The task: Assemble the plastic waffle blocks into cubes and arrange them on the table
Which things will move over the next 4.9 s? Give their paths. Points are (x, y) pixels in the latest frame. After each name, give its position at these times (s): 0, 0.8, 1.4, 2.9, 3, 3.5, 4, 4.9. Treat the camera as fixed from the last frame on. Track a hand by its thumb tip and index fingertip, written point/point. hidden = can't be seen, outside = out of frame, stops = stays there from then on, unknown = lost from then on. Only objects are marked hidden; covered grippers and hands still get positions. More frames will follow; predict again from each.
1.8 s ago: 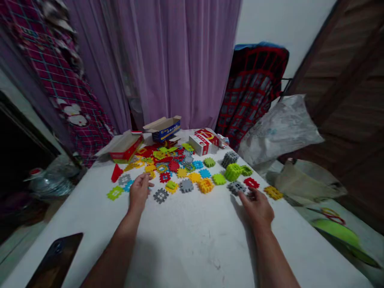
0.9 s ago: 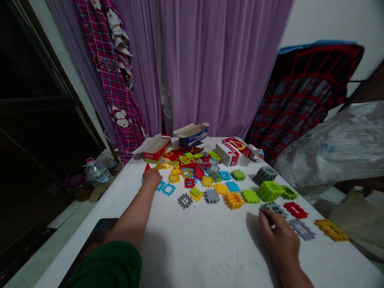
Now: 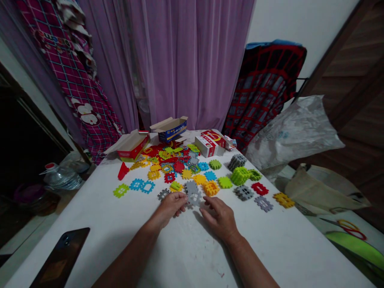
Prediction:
gray waffle block: (196, 198) (197, 198) (194, 204) hidden hidden (250, 195) (244, 191) (243, 191)
left hand: (190, 197)/(188, 200) (195, 199)/(194, 195) (193, 199)/(195, 194) (174, 186)/(172, 180) (174, 186)/(172, 180) (174, 186)/(172, 180) (174, 186)/(172, 180) (149, 180)/(151, 176)
right hand: (202, 208)/(203, 198) (200, 207)/(202, 201) (201, 212)/(200, 200) (255, 201)/(255, 198) (256, 203)/(252, 202) (252, 199)/(252, 194) (247, 198)/(248, 193) (199, 208)/(196, 210)

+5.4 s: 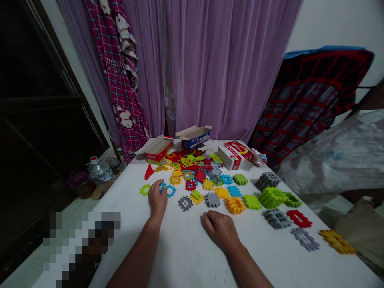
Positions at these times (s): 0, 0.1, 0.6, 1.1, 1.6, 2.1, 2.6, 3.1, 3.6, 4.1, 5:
yellow waffle block with window grid: (175, 180) (175, 180) (175, 180) (175, 180) (175, 180) (172, 178) (185, 182) (199, 204) (207, 204) (208, 205) (338, 236)
solid yellow waffle block: (177, 173) (177, 173) (178, 173) (164, 175) (161, 175) stops
left hand: (162, 187)/(164, 181) (163, 189)/(164, 182) (175, 178)/(177, 173) (159, 174)/(161, 177) (155, 176)/(155, 178) (170, 183)/(168, 184) (178, 177)/(181, 184) (197, 196)/(197, 203) (204, 201)/(204, 200) (204, 199)/(205, 198) (187, 186)/(187, 184)
right hand: (205, 216)/(208, 225) (205, 216)/(209, 226) (205, 216)/(208, 226) (204, 217)/(209, 227) (204, 217)/(209, 227) (205, 217)/(209, 227) (206, 215)/(207, 223) (208, 215)/(208, 201) (212, 214)/(214, 209) (213, 216)/(214, 210) (341, 246)/(352, 251)

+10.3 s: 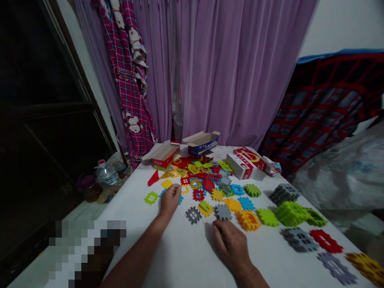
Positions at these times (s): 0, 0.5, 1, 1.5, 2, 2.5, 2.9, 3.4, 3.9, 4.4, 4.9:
yellow waffle block with large hole: (174, 174) (174, 174) (174, 174) (174, 174) (174, 174) (174, 171) (211, 208) (214, 215) (220, 217) (219, 209) (216, 212)
left hand: (180, 188)/(182, 189) (168, 178)/(169, 175) (160, 180)/(160, 179) (184, 193)/(183, 188) (179, 184)/(181, 182) (178, 177)/(178, 180) (207, 202)/(204, 209) (213, 218)/(211, 208) (216, 216)/(213, 220) (216, 214)/(210, 217) (214, 211)/(210, 215)
right hand: (216, 226)/(212, 225) (216, 225)/(212, 225) (216, 225)/(213, 224) (216, 227)/(212, 226) (216, 226)/(212, 226) (217, 225)/(213, 225) (218, 222)/(221, 208) (223, 223)/(219, 214) (228, 216)/(226, 214) (228, 220)/(230, 217) (225, 223)/(224, 211)

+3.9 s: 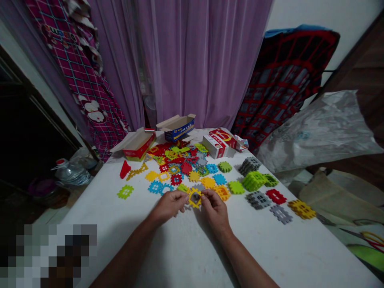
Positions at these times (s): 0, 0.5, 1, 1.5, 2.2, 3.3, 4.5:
yellow waffle block with large hole: (195, 198) (194, 191) (191, 194) (216, 192) (221, 191) stops
left hand: (191, 198)/(189, 202) (191, 196)/(186, 200) (188, 194)/(185, 198) (186, 189)/(187, 188) (165, 181)/(165, 178) (165, 182)/(166, 179) (149, 165)/(152, 161)
right hand: (202, 195)/(201, 193) (202, 199)/(204, 196) (198, 202)/(198, 192) (216, 200)/(220, 196) (223, 198)/(230, 196) (219, 198)/(226, 189) (222, 196)/(224, 192)

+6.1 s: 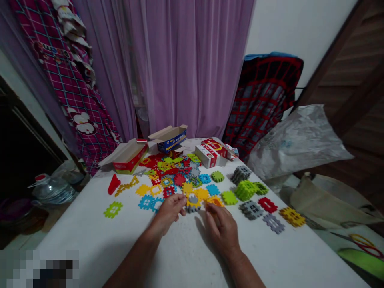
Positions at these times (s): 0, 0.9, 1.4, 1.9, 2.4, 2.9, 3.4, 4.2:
yellow waffle block with large hole: (193, 202) (199, 217) (195, 205) (198, 205) (217, 200) (215, 202) stops
left hand: (189, 198)/(187, 201) (200, 213)/(198, 210) (193, 204)/(188, 207) (196, 205)/(191, 208) (177, 190)/(175, 194) (173, 188)/(171, 192) (172, 188)/(170, 191) (175, 207)/(179, 200)
right hand: (209, 213)/(207, 206) (206, 212)/(204, 204) (203, 216)/(205, 209) (202, 216)/(205, 210) (222, 208)/(227, 207) (218, 211)/(224, 210) (221, 209)/(226, 208) (222, 210)/(222, 214)

